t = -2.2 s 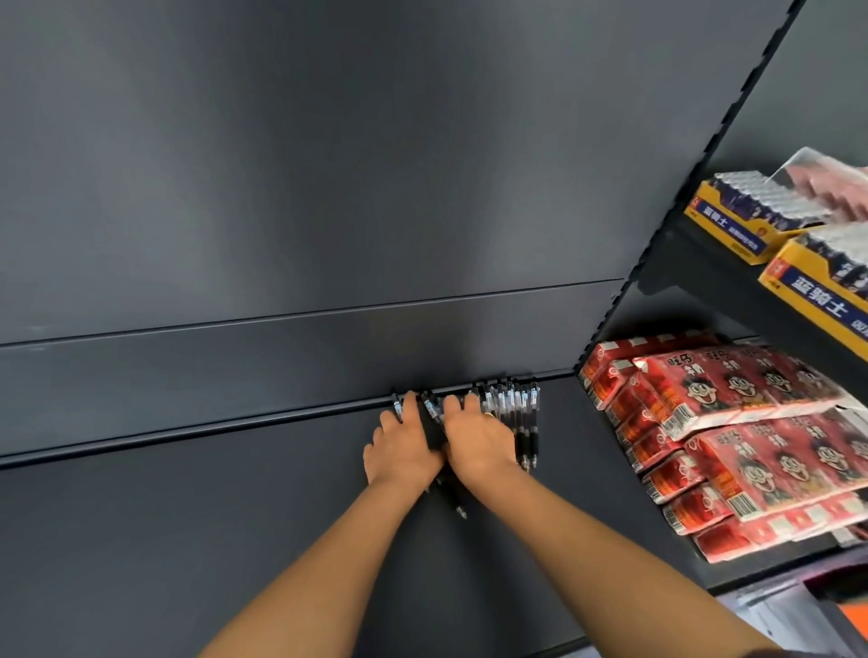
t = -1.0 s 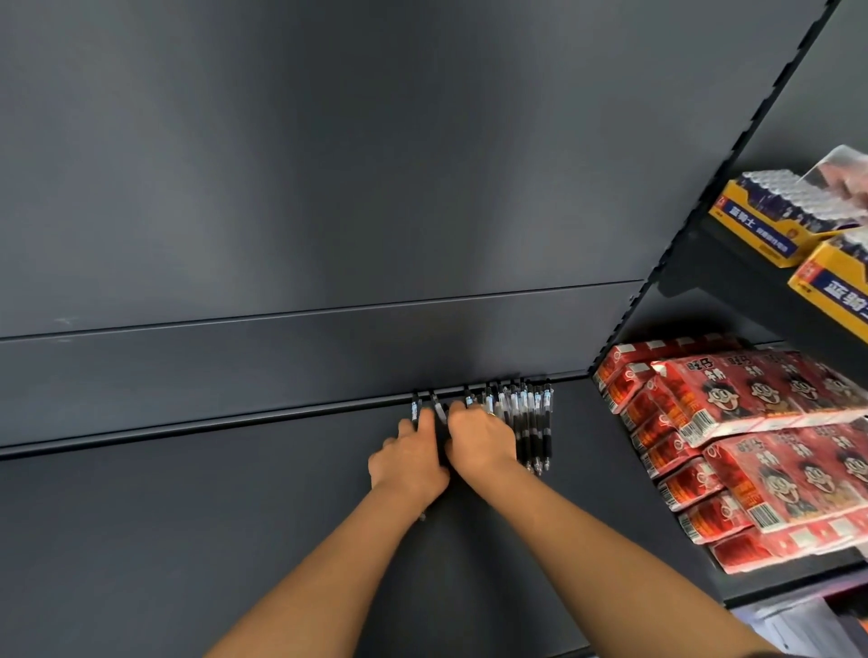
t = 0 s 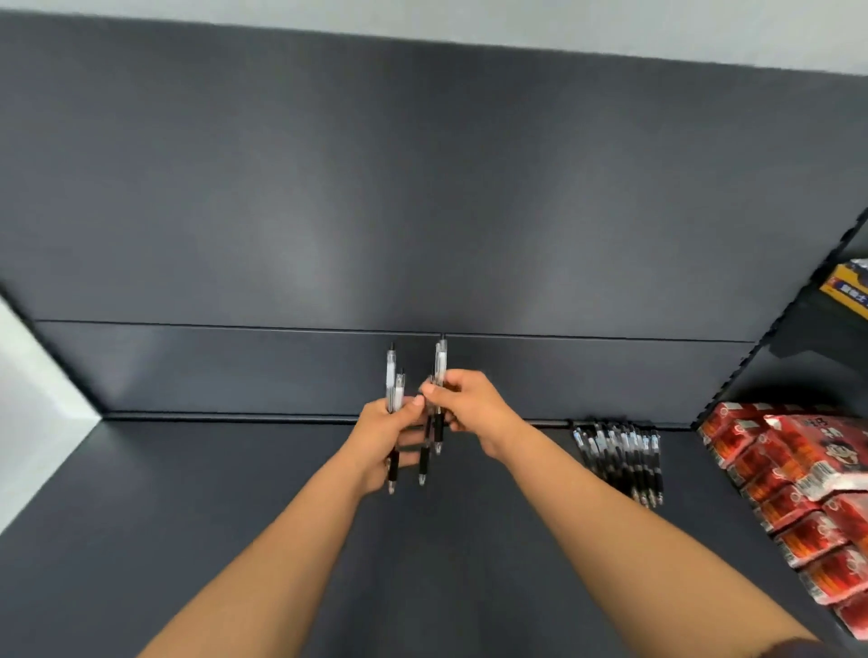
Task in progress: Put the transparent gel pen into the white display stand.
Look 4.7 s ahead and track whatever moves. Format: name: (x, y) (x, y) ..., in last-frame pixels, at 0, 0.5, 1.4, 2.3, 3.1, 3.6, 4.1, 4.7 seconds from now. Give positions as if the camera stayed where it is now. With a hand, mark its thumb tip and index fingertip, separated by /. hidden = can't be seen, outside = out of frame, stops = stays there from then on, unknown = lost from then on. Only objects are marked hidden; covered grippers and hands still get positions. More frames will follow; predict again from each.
bunch of transparent gel pens: (393, 418) (159, 574) outside outside outside outside outside outside
transparent gel pen: (439, 393) (205, 486) outside outside hidden hidden hidden hidden
left hand: (425, 399)/(435, 406) (203, 525)/(217, 537) outside outside outside outside outside outside
right hand: (421, 386)/(421, 393) (186, 511)/(196, 491) outside outside outside outside outside outside

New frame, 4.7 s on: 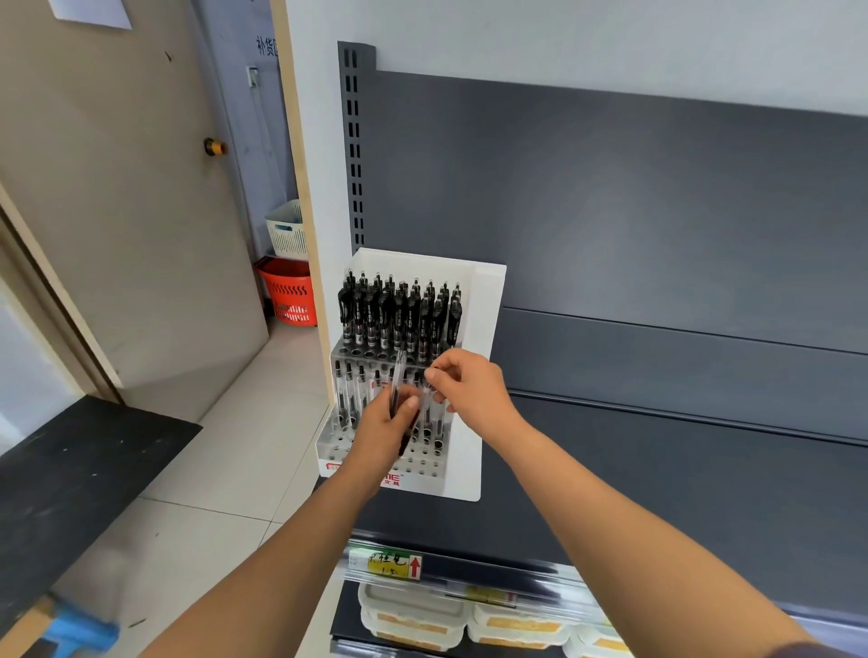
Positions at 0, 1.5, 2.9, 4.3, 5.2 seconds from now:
bunch of transparent gel pens: (396, 396) (414, 398) (417, 402) hidden hidden
left hand: (416, 394)/(422, 395) (412, 402)/(417, 408) (399, 382)/(409, 363) outside outside
right hand: (426, 368)/(428, 376) (442, 362)/(434, 361) (422, 358)/(421, 359) outside outside

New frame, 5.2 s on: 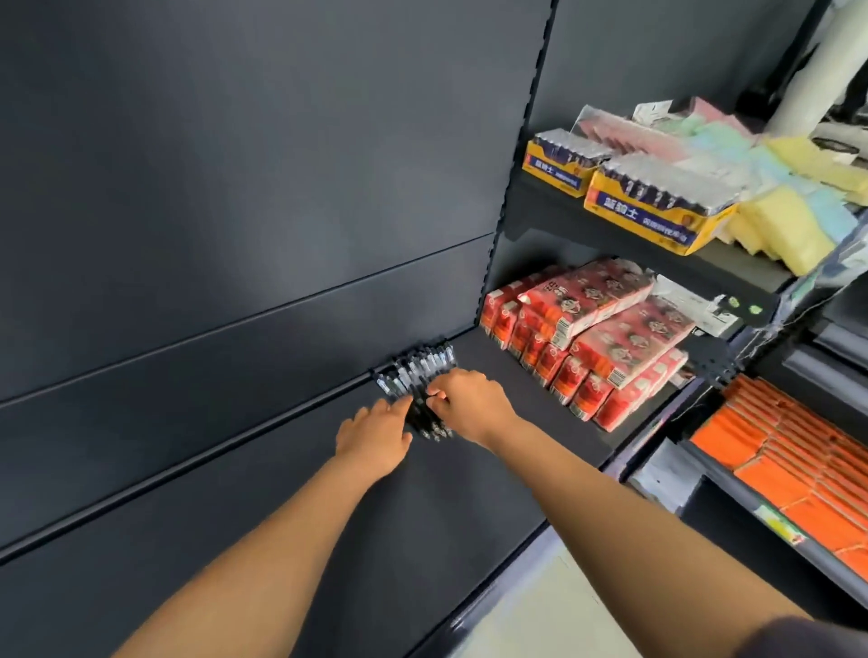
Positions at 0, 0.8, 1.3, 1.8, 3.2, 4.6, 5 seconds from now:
bunch of transparent gel pens: (397, 395) (359, 421) (327, 436) outside hidden hidden hidden
transparent gel pen: hidden (393, 386) (370, 400) (82, 643) hidden hidden hidden
left hand: (408, 428)/(407, 391) (374, 424)/(361, 418) (336, 442)/(318, 418) (42, 631)/(110, 615) unknown
right hand: (434, 395)/(428, 388) (396, 407)/(409, 387) (364, 395)/(375, 408) outside unknown

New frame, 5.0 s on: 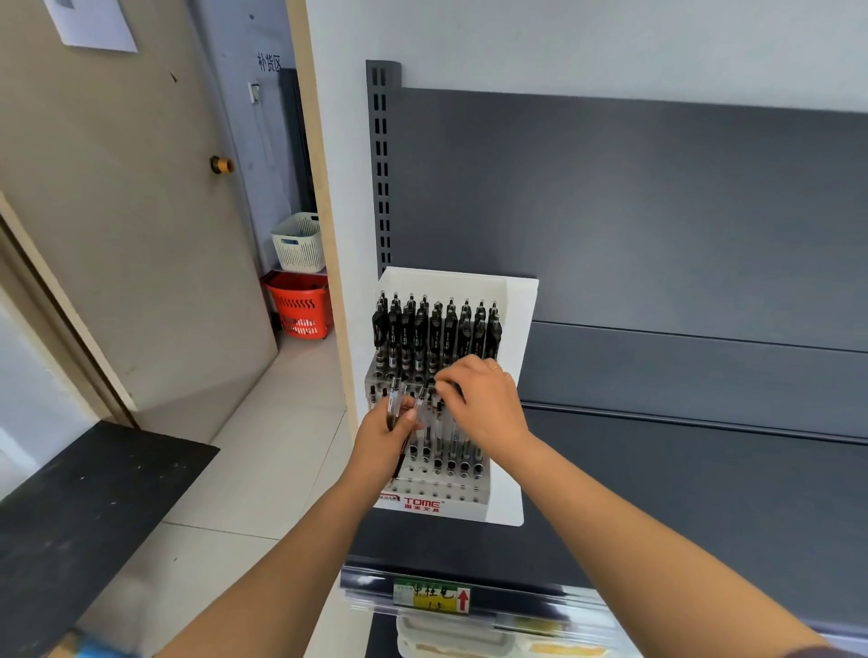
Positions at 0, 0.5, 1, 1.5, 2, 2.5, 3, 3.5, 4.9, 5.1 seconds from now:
bunch of transparent gel pens: (396, 411) (381, 409) (374, 417) (385, 404) (383, 398) (386, 401) (390, 407) (391, 419) hidden hidden
transparent gel pen: (411, 418) (438, 424) (425, 435) hidden hidden hidden hidden hidden hidden hidden
left hand: (411, 407)/(418, 403) (395, 406)/(407, 404) (389, 415)/(399, 413) (403, 405)/(408, 417) (409, 393)/(419, 402) (405, 408)/(399, 415) (386, 414)/(392, 419) (391, 405)/(399, 400) (508, 399)/(511, 398) (667, 436)/(676, 426)
right hand: (437, 379)/(432, 376) (435, 378)/(433, 383) (422, 394)/(422, 391) (427, 375)/(425, 378) (411, 371)/(411, 377) (409, 380)/(414, 379) (406, 387)/(416, 395) (398, 370)/(396, 374) (535, 408)/(534, 397) (713, 446)/(710, 428)

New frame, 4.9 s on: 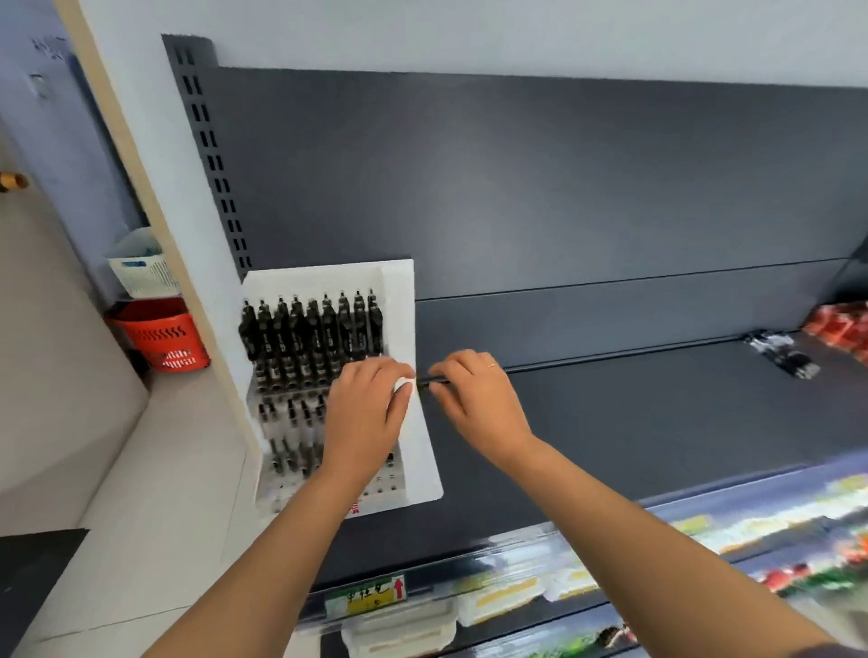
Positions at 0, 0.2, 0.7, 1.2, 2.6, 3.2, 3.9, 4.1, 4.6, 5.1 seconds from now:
bunch of transparent gel pens: hidden hidden hidden (805, 343) (737, 351) (749, 333) (748, 494) (698, 608) outside (247, 532)
transparent gel pen: hidden hidden hidden hidden (758, 361) (756, 331) (744, 467) (675, 557) (426, 608) (315, 441)
left hand: (407, 380)/(410, 378) (550, 378)/(555, 367) (772, 361)/(771, 358) (801, 360)/(796, 352) (731, 360)/(725, 352) (760, 317)/(763, 318) (730, 471)/(728, 469) (674, 572)/(673, 564) outside/(384, 650) (254, 506)/(263, 490)
right hand: (435, 383)/(433, 372) (586, 377)/(582, 362) (817, 375)/(806, 365) (856, 350)/(843, 348) (762, 359)/(745, 337) (752, 327)/(749, 326) (721, 422)/(734, 436) (645, 502)/(663, 516) (410, 510)/(418, 531) (290, 398)/(291, 406)

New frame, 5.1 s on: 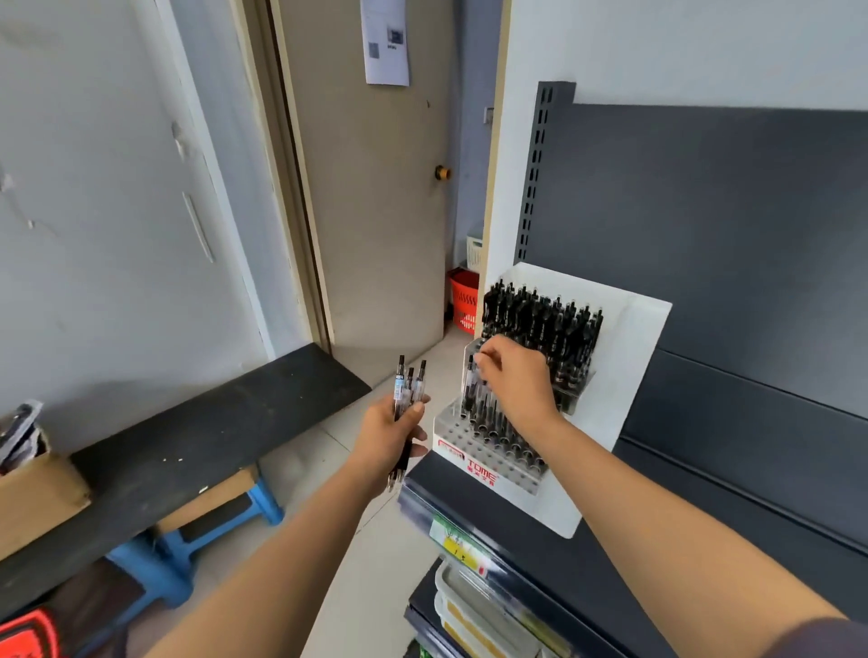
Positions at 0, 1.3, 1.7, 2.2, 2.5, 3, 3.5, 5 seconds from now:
bunch of transparent gel pens: (406, 411) (433, 350) (430, 353) (424, 350) (426, 360) (435, 364) (422, 358) (460, 377)
transparent gel pen: hidden (445, 355) (456, 374) (462, 389) hidden hidden hidden hidden
transparent gel pen: hidden hidden (434, 350) (428, 350) (435, 362) (436, 374) (444, 367) (446, 390)
left hand: (419, 402)/(429, 397) (444, 355)/(451, 353) (436, 353)/(450, 355) (433, 350)/(438, 356) (438, 359)/(450, 361) (447, 367)/(458, 368) (433, 354)/(442, 357) (460, 366)/(469, 360)
right hand: (478, 352)/(477, 359) (465, 328)/(463, 332) (467, 340)/(471, 341) (464, 353)/(471, 361) (463, 349)/(470, 354) (460, 347)/(458, 348) (464, 337)/(467, 338) (473, 348)/(471, 349)

